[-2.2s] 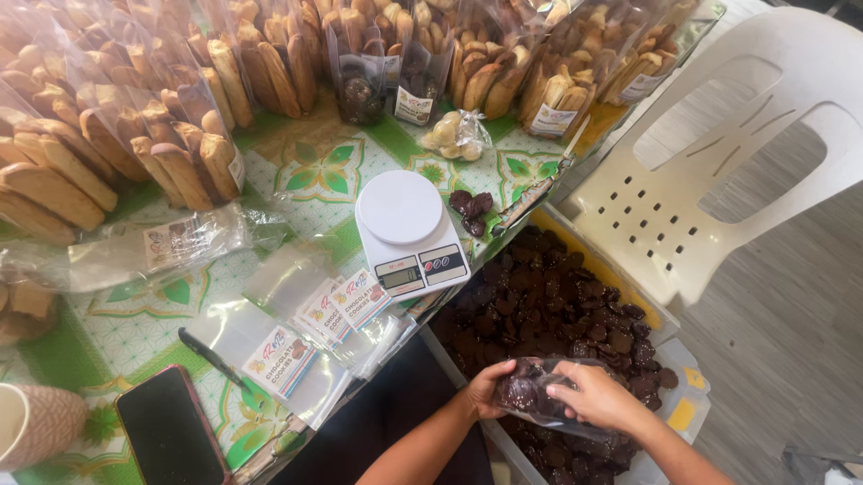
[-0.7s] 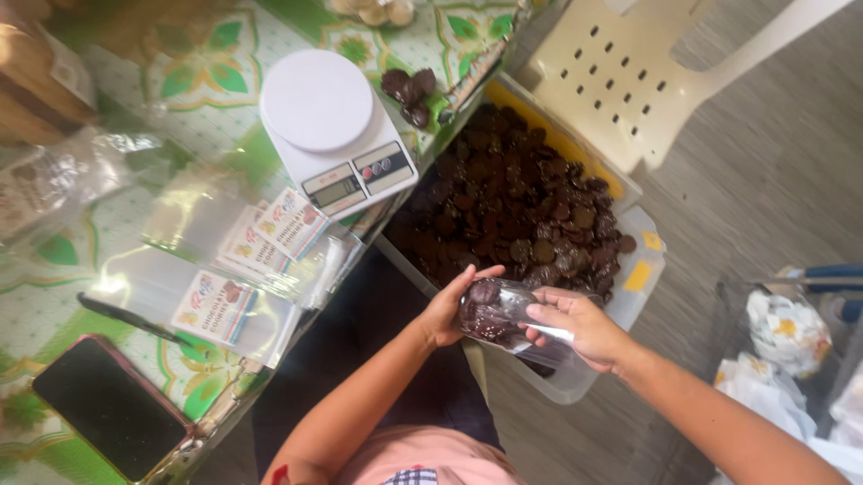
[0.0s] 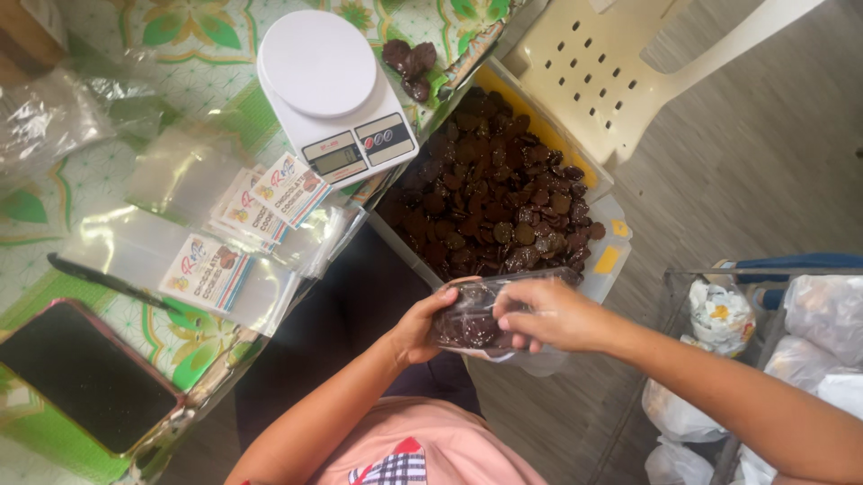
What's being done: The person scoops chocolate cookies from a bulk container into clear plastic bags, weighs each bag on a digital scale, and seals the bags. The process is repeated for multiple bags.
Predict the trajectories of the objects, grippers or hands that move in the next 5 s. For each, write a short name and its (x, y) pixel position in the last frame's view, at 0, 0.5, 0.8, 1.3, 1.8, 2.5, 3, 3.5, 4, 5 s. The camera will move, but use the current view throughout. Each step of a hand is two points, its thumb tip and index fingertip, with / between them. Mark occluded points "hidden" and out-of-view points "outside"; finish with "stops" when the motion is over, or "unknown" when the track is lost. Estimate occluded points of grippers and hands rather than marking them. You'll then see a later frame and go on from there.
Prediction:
clear bag of chocolate cookies: (492, 317) (458, 317) (434, 340) (374, 351) (350, 352) (374, 352) (390, 359) (387, 357) (389, 354) (392, 370)
left hand: (455, 288)/(478, 278) (411, 287)/(446, 292) (365, 326)/(404, 290) (288, 372)/(329, 290) (285, 433)/(275, 307) (285, 329)/(345, 297) (322, 337)/(367, 300) (319, 338)/(367, 303) (328, 325)/(381, 299) (313, 370)/(369, 303)
right hand: (504, 321)/(501, 319) (453, 328)/(467, 331) (428, 350)/(428, 332) (386, 332)/(387, 314) (329, 322)/(346, 343) (384, 355)/(383, 339) (368, 383)/(392, 385) (440, 355)/(424, 349) (406, 402)/(404, 365) (435, 388)/(439, 380)

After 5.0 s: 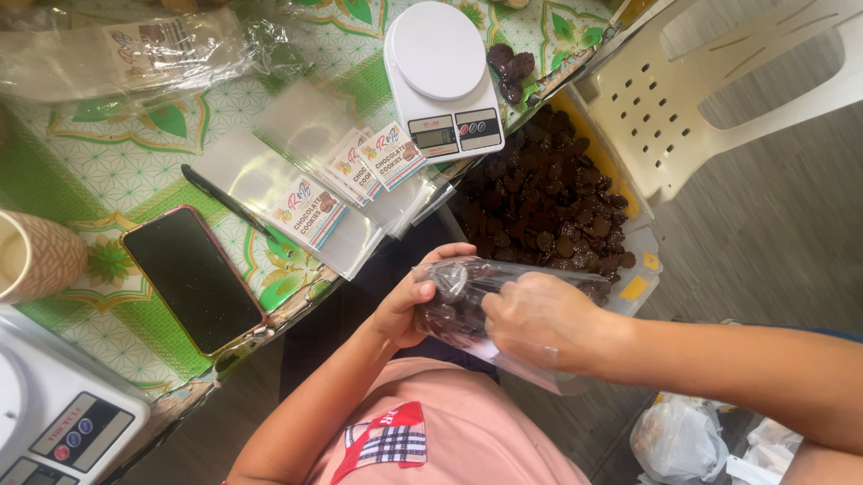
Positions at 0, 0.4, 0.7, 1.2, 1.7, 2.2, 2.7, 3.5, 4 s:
clear bag of chocolate cookies: (485, 307) (497, 298) (501, 302) (516, 306) (504, 215) (507, 260) (530, 233) (570, 239) (575, 260)
left hand: (431, 284)/(471, 249) (461, 260)/(502, 280) (464, 255)/(504, 279) (487, 254)/(517, 282) (470, 185)/(519, 202) (493, 204)/(528, 229) (498, 191)/(526, 208) (528, 204)/(552, 211) (534, 224)/(551, 215)
right hand: (518, 332)/(522, 326) (507, 339)/(519, 325) (536, 313)/(500, 292) (512, 332)/(519, 315) (628, 205)/(638, 202) (500, 260)/(507, 244) (572, 232)/(574, 226) (606, 239)/(599, 228) (611, 264)/(604, 249)

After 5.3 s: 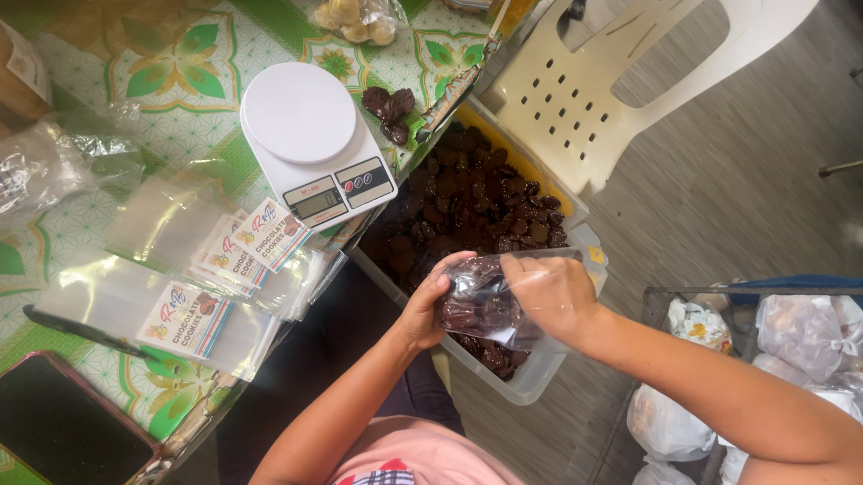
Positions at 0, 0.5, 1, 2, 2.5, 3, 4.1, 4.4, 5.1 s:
clear bag of chocolate cookies: (496, 295) (488, 294) (495, 298) (512, 307) (518, 303) (502, 311) (435, 251) (425, 255) (434, 267)
left hand: (447, 277)/(470, 255) (439, 266)/(464, 252) (438, 265)/(468, 263) (447, 277)/(477, 269) (451, 273)/(481, 267) (465, 270)/(498, 294) (388, 227)/(427, 232) (386, 230)/(430, 237) (389, 234)/(430, 242)
right hand: (518, 278)/(511, 261) (530, 280)/(526, 264) (530, 291)/(523, 279) (549, 300)/(554, 297) (522, 334)/(540, 319) (479, 337)/(496, 330) (451, 286)/(454, 251) (471, 265)/(458, 249) (463, 293)/(464, 263)

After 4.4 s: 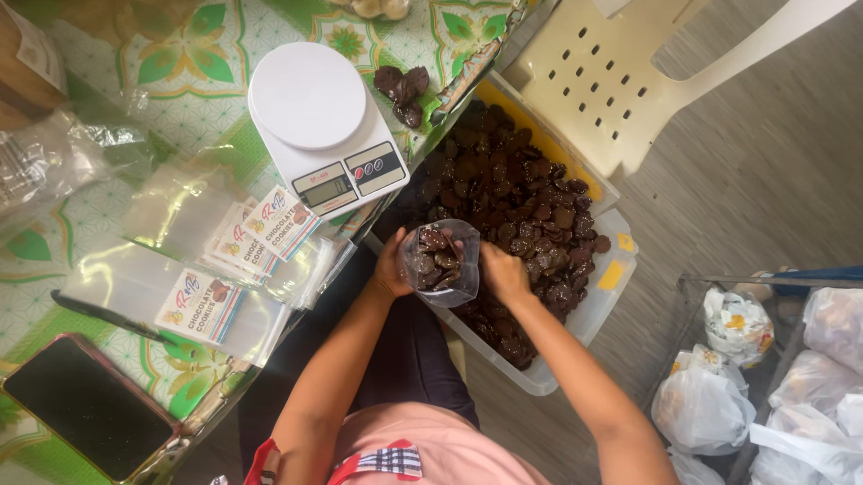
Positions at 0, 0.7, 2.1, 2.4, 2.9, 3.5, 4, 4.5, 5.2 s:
clear bag of chocolate cookies: (438, 260) (448, 272) (262, 82) (262, 82) (262, 82) (262, 82) (262, 82) (353, 54) outside
left hand: (403, 224)/(449, 232) (407, 228)/(449, 237) (390, 237)/(432, 238) (391, 238)/(432, 236) (392, 238)/(431, 235) (392, 239)/(434, 234) (388, 239)/(430, 233) (392, 235)/(434, 231) (398, 231)/(437, 224)
right hand: (492, 259)/(479, 242) (478, 298)/(481, 267) (287, 124)/(272, 18) (281, 62)/outside (335, 75)/(295, 77) outside (271, 48)/outside outside (259, 261)/(256, 185)

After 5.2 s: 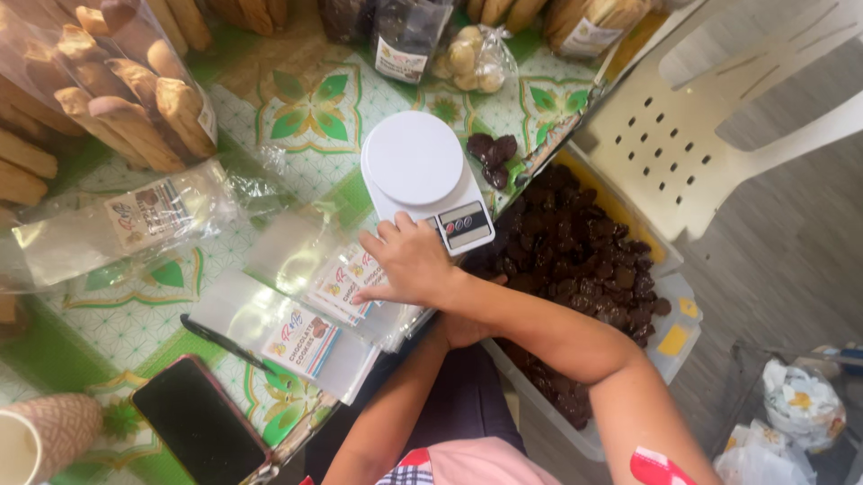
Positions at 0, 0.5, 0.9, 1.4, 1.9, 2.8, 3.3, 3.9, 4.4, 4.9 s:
empty clear labeled plastic bag: (353, 267) (358, 254) (481, 315) (523, 386) (531, 425) (619, 434) (614, 432) (607, 432) (606, 434) (577, 383)
left hand: (466, 279)/(502, 274) (480, 287)/(505, 275) (465, 309)/(476, 295) (515, 351)/(520, 382) (530, 374)/(525, 418) (634, 466)/(629, 426) (615, 433)/(616, 429) (604, 415)/(603, 420) (597, 408)/(599, 414) (602, 417)/(603, 417)
right hand: (358, 300)/(363, 233) (367, 272)/(331, 189) (496, 288)/(492, 279) (539, 403)/(537, 418) (558, 421)/(552, 435) (643, 461)/(638, 410) (639, 473)/(629, 417) (634, 471)/(626, 416) (639, 478)/(623, 420) (614, 422)/(605, 420)

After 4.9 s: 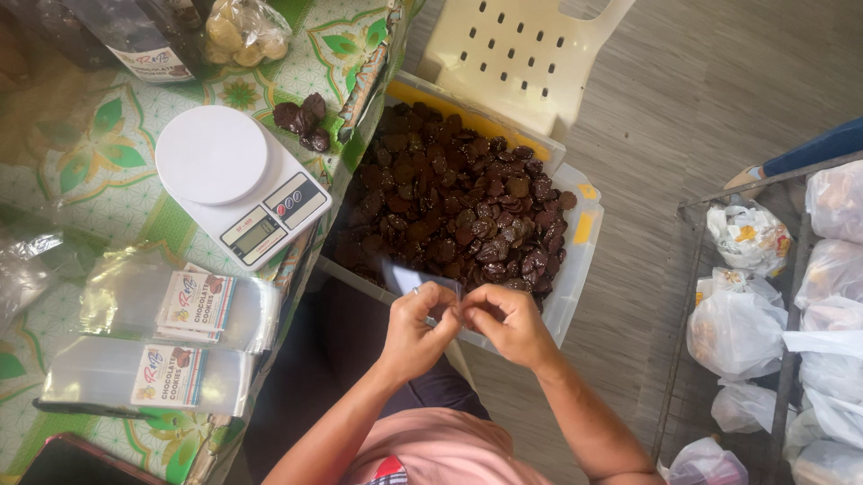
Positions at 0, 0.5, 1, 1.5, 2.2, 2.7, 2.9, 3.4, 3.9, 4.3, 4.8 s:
empty clear labeled plastic bag: (429, 287) (466, 265) (459, 237) (440, 249) (466, 283) (489, 325) (509, 347) (514, 345) (512, 352) (513, 340) (487, 326)
left hand: (450, 306)/(450, 306) (449, 285)/(453, 276) (452, 289)/(469, 254) (483, 309)/(498, 269) (482, 330)/(503, 292) (473, 320)/(488, 261) (471, 367)/(494, 299) (481, 341)/(489, 274) (494, 332)/(490, 271) (487, 351)/(498, 277) (450, 313)/(469, 274)
right hand: (476, 306)/(468, 308) (488, 281)/(476, 277) (501, 285)/(496, 252) (457, 289)/(446, 264) (434, 296)/(437, 263) (447, 343)/(439, 309) (462, 327)/(442, 316) (470, 319)/(453, 315) (461, 329)/(449, 338) (480, 328)/(465, 339) (488, 323)/(456, 305)

